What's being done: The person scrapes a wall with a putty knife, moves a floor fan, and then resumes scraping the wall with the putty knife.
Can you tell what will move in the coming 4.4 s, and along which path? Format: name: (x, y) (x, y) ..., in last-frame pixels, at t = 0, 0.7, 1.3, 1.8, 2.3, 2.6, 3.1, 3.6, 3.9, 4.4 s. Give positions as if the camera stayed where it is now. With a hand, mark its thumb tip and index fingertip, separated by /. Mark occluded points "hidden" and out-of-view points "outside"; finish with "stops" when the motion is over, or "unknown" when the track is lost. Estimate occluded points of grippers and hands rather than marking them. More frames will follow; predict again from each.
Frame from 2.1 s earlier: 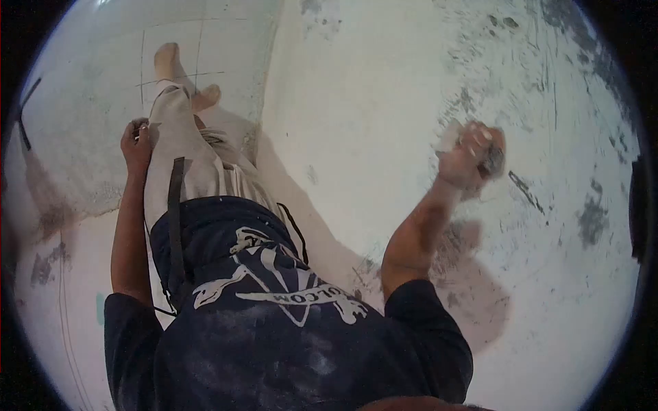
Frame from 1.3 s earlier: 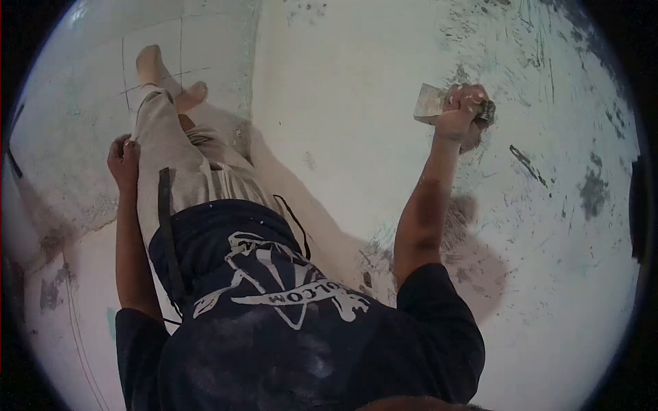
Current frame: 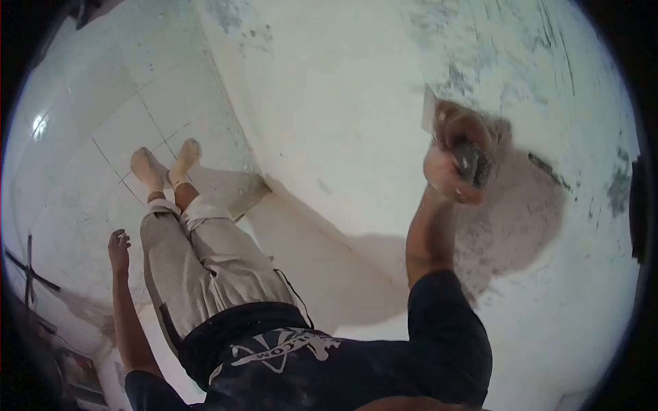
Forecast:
putty knife with black handle: (451, 136) (459, 127) (454, 132) (464, 126) (434, 101) (465, 136) (463, 136) (443, 103) (452, 114) (458, 110)
right hand: (472, 146)/(459, 140) (486, 211)/(468, 117) (504, 208)/(464, 121) (517, 191)/(474, 113) (511, 153)/(465, 102) (505, 191)/(468, 120) (509, 201)/(471, 136) (527, 194)/(476, 112) (507, 201)/(460, 109) (513, 211)/(471, 118)

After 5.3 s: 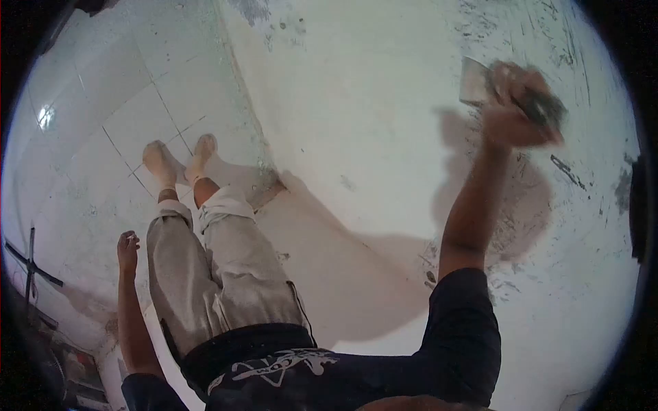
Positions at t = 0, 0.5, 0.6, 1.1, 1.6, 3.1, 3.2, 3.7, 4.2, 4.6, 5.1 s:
putty knife with black handle: (508, 94) (497, 81) (523, 102) (495, 81) (495, 69) (496, 88) (509, 93) (476, 57) (512, 68) (494, 53) (507, 53)
right hand: (568, 184)/(526, 115) (554, 136)/(512, 85) (553, 130)/(509, 78) (569, 164)/(525, 101) (560, 119)/(514, 76) (562, 166)/(511, 95) (561, 159)/(514, 89) (525, 78)/(500, 56) (568, 104)/(520, 50) (563, 92)/(509, 46) (552, 73)/(519, 41)

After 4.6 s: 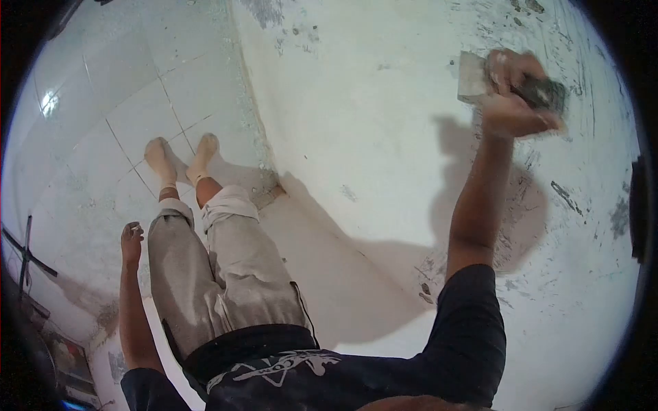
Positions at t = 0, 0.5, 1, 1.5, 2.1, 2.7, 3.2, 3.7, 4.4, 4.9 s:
putty knife with black handle: (509, 86) (520, 85) (494, 73) (515, 104) (514, 92) (521, 83) (488, 49) (515, 46) (483, 36) (518, 85)
right hand: (570, 130)/(524, 81) (561, 107)/(532, 74) (554, 115)/(517, 82) (545, 124)/(505, 86) (552, 116)/(511, 70) (564, 114)/(525, 67) (544, 58)/(510, 38) (566, 65)/(517, 23) (555, 66)/(505, 34) (576, 143)/(539, 75)

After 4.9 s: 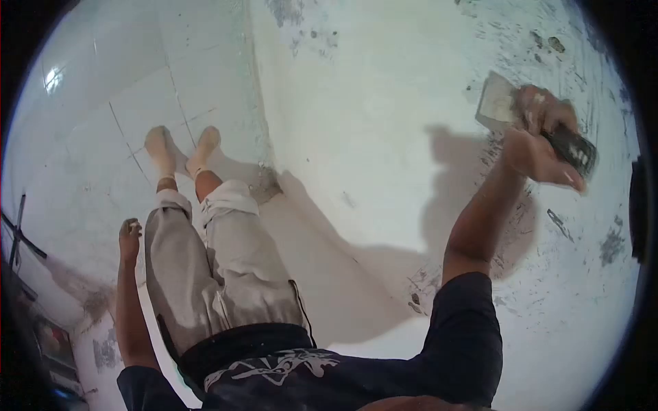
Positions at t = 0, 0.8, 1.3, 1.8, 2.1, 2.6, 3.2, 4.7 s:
putty knife with black handle: (533, 124) (520, 89) (503, 78) (527, 95) (506, 100) (526, 120) (527, 117) (509, 59)
right hand: (577, 181)/(553, 119) (552, 99)/(523, 71) (561, 91)/(522, 62) (552, 94)/(526, 69) (562, 135)/(535, 100) (547, 145)/(521, 79) (559, 138)/(532, 95) (566, 79)/(536, 50)

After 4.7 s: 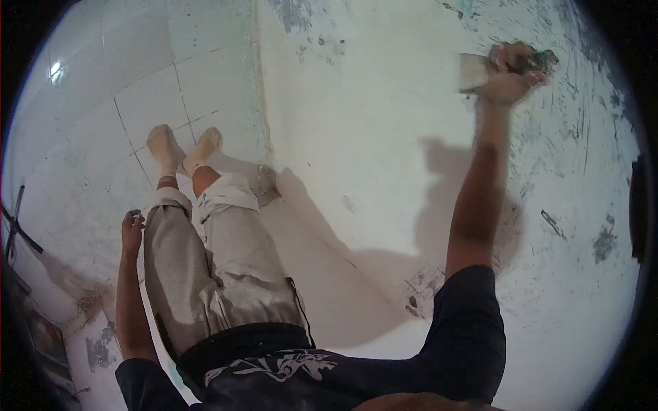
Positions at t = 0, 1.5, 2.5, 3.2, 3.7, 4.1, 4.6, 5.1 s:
putty knife with black handle: (506, 69) (515, 76) (523, 88) (504, 70) (522, 86) (511, 85) (505, 66) (506, 46)
right hand: (558, 86)/(531, 61) (567, 90)/(528, 58) (569, 91)/(533, 56) (551, 78)/(530, 53) (544, 73)/(530, 51) (536, 71)/(524, 52) (544, 65)/(529, 54) (562, 58)/(538, 33)

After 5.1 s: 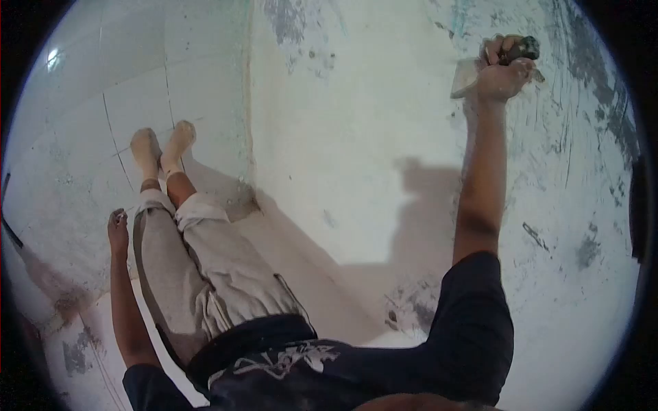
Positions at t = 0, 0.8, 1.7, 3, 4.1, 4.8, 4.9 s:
putty knife with black handle: (495, 67) (485, 73) (504, 79) (483, 62) (496, 53) (493, 49) (490, 46)
left hand: (123, 214)/(122, 210) (118, 218)/(119, 214) (117, 213)/(117, 209) (120, 212)/(120, 208) (217, 201)/(216, 166) (204, 203)/(202, 170) (203, 199)/(200, 167)
right hand: (547, 77)/(525, 55) (526, 66)/(514, 49) (523, 69)/(511, 53) (522, 56)/(508, 47) (524, 45)/(509, 27) (517, 35)/(495, 25) (522, 32)/(501, 22)

